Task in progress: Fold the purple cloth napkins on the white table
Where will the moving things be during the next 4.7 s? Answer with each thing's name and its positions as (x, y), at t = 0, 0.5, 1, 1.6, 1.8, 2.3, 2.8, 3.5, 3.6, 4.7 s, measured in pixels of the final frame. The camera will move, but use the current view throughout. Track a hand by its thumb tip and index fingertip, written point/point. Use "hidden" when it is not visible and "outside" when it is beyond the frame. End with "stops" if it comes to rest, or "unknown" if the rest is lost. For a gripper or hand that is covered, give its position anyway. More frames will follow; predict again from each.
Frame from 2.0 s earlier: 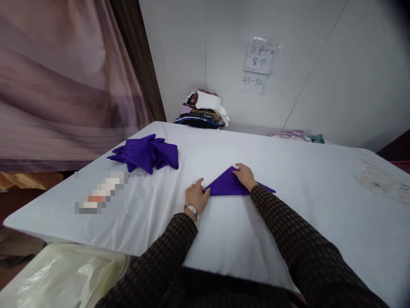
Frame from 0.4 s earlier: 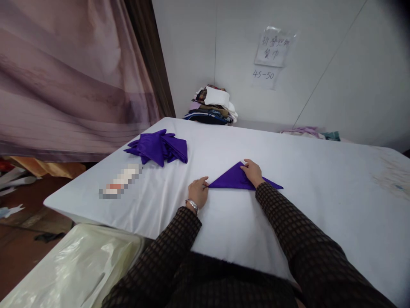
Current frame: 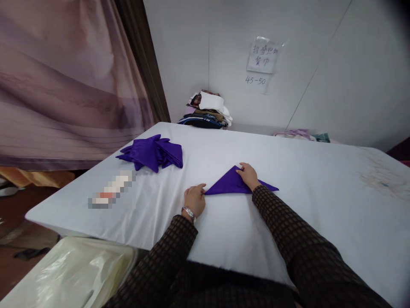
left hand: (201, 196)/(206, 186) (237, 181)/(239, 175) (236, 182)/(237, 171) (237, 179)/(235, 170) stops
right hand: (238, 170)/(239, 164) (238, 170)/(239, 163) (232, 172)/(232, 164) (255, 186)/(256, 174) (278, 183)/(276, 178) (273, 188)/(272, 188) (274, 187)/(275, 190) (242, 192)/(245, 180) (251, 193)/(253, 181) (232, 179)/(232, 170)

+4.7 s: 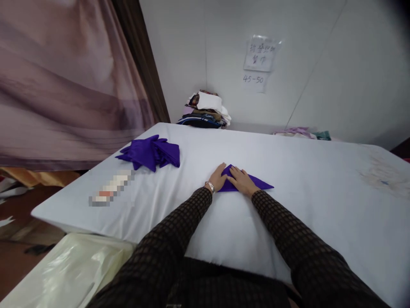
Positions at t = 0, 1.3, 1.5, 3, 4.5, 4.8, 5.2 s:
left hand: (224, 175)/(225, 166) (200, 190)/(201, 193) (200, 190)/(202, 193) (234, 205)/(224, 186) (234, 188)/(226, 176) (239, 183)/(234, 169) (238, 181)/(233, 169)

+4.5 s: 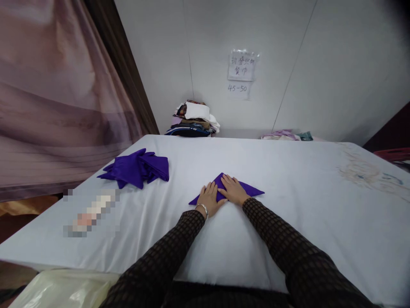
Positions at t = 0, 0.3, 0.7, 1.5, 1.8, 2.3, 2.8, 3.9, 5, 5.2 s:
left hand: (226, 198)/(218, 185) (231, 192)/(225, 178) (230, 190)/(224, 178) (231, 192)/(224, 181) (231, 192)/(224, 181) (228, 193)/(225, 179) (194, 211)/(192, 202) (195, 210)/(197, 211) stops
right hand: (218, 189)/(220, 179) (220, 189)/(219, 178) (225, 185)/(222, 174) (246, 181)/(248, 173) (254, 179)/(258, 171) (219, 188)/(220, 178) (221, 191)/(221, 180) (222, 191)/(222, 181) unknown

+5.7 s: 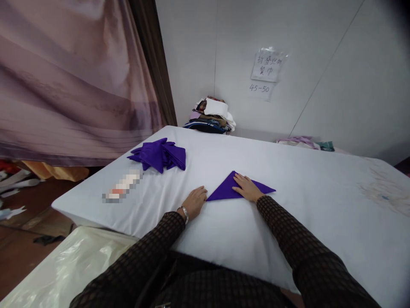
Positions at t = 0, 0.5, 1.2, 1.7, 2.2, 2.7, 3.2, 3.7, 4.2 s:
left hand: (204, 199)/(206, 201) (201, 197)/(205, 199) (225, 213)/(219, 195) (227, 207)/(220, 190) (237, 201)/(230, 186) (237, 201)/(229, 186) (242, 192)/(235, 179) (243, 182)/(237, 172) (240, 183)/(238, 175)

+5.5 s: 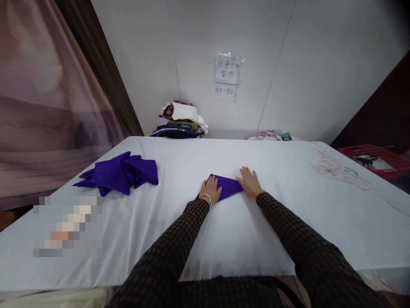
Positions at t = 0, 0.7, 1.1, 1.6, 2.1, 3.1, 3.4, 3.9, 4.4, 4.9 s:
purple cloth napkin: (223, 187) (215, 191) stops
left hand: (221, 187)/(217, 179) (213, 188)/(211, 179) (187, 195)/(186, 190) (188, 215)/(188, 213) (186, 212)/(188, 210) (183, 212)/(189, 211) (182, 213)/(189, 212) (182, 212)/(188, 211) (175, 214)/(181, 212) (220, 216)/(211, 200)
right hand: (237, 178)/(239, 171) (211, 187)/(211, 178) stops

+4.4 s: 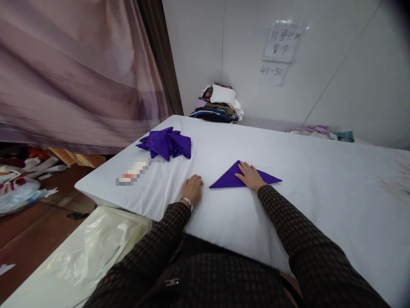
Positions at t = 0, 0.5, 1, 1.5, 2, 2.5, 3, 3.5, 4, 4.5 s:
purple cloth napkin: (237, 178) (237, 178) (236, 178) (239, 179) (239, 190) (244, 185) (238, 189) (240, 185) (243, 180) (245, 180)
left hand: (199, 185)/(204, 185) (239, 199)/(233, 183) (218, 196)/(211, 183) (235, 186)/(234, 180) (234, 180)/(240, 174) (226, 178)/(237, 175) (219, 183)/(227, 181) (218, 184)/(226, 181) (224, 180)/(224, 180) (227, 179)/(224, 181)
right hand: (236, 174)/(237, 165) (236, 174)/(237, 165) (235, 173)/(237, 164) (236, 177)/(236, 167) (239, 188)/(235, 171) (239, 206)/(232, 193) (239, 225)/(228, 214) (245, 200)/(239, 201) (257, 175)/(254, 176) (253, 170)/(254, 171)

